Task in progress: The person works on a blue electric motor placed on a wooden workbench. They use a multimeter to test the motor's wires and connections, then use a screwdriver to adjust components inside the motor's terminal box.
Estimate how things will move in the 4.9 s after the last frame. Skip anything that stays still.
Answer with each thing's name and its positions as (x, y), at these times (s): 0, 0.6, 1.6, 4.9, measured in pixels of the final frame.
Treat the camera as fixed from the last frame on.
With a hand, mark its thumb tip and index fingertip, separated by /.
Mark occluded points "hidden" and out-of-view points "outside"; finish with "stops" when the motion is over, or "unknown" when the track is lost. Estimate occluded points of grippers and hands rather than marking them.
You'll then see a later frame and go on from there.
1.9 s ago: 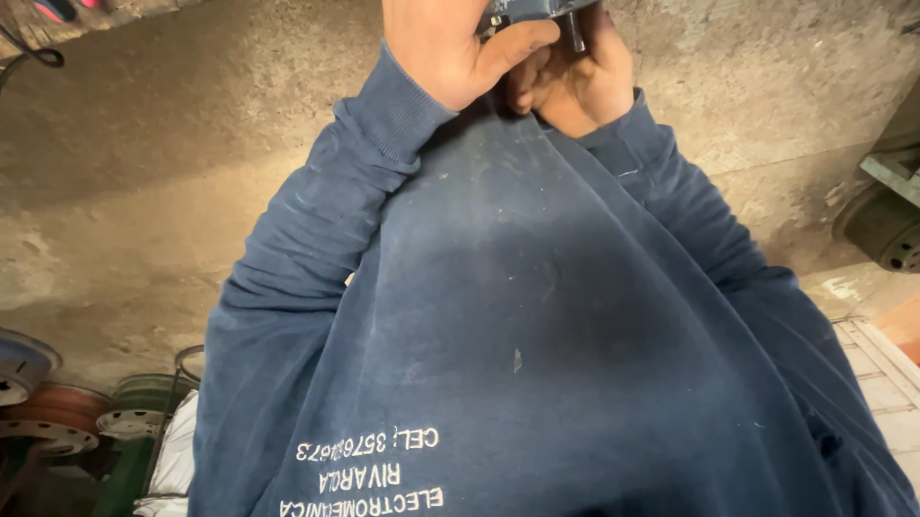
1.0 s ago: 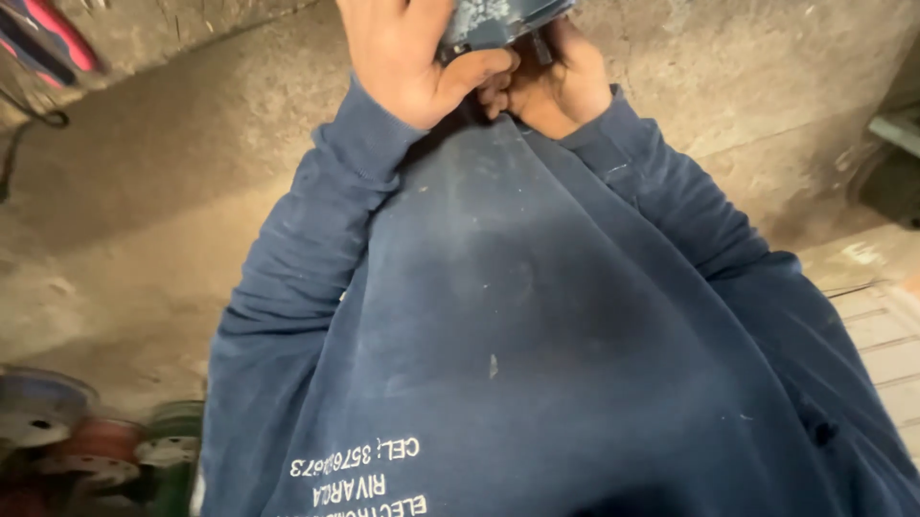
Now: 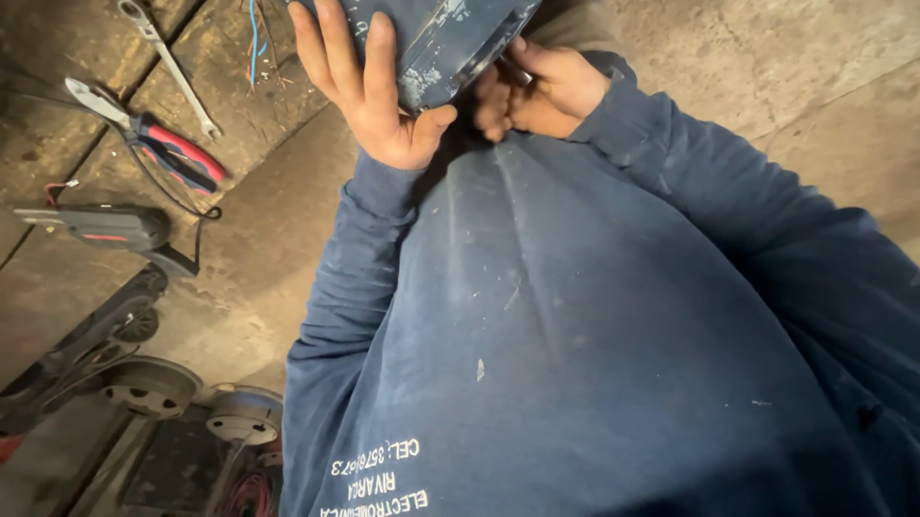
blue electric motor: (438, 43) (449, 47) (445, 63) hidden
left hand: (452, 113)/(377, 18) (459, 123)/(387, 29) (460, 131)/(394, 41) unknown
right hand: (517, 39)/(486, 93) (497, 111)/(515, 59) (518, 72)/(487, 83) outside

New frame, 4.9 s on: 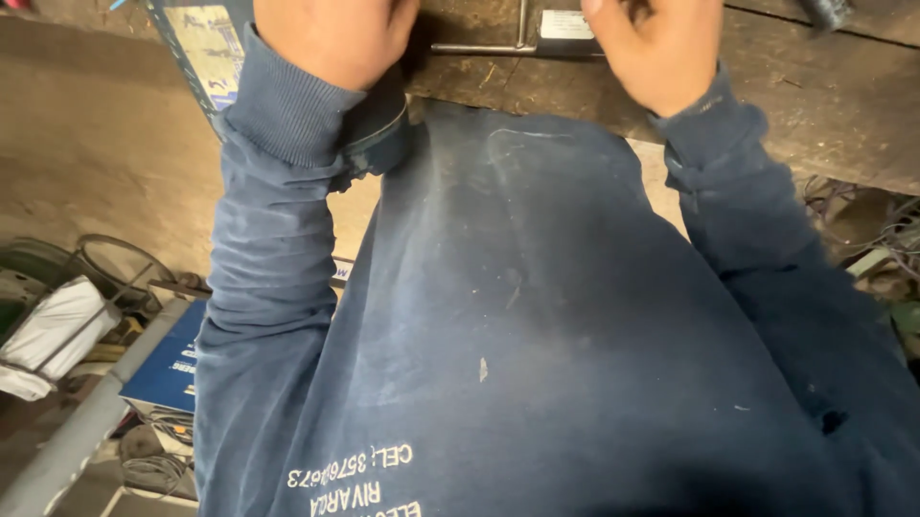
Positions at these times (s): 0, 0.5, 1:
black cylindrical capacitor with white label: (572, 30) (565, 34) (534, 40)
right hand: (601, 16)/outside (585, 65)/(605, 10) (509, 62)/(524, 7)

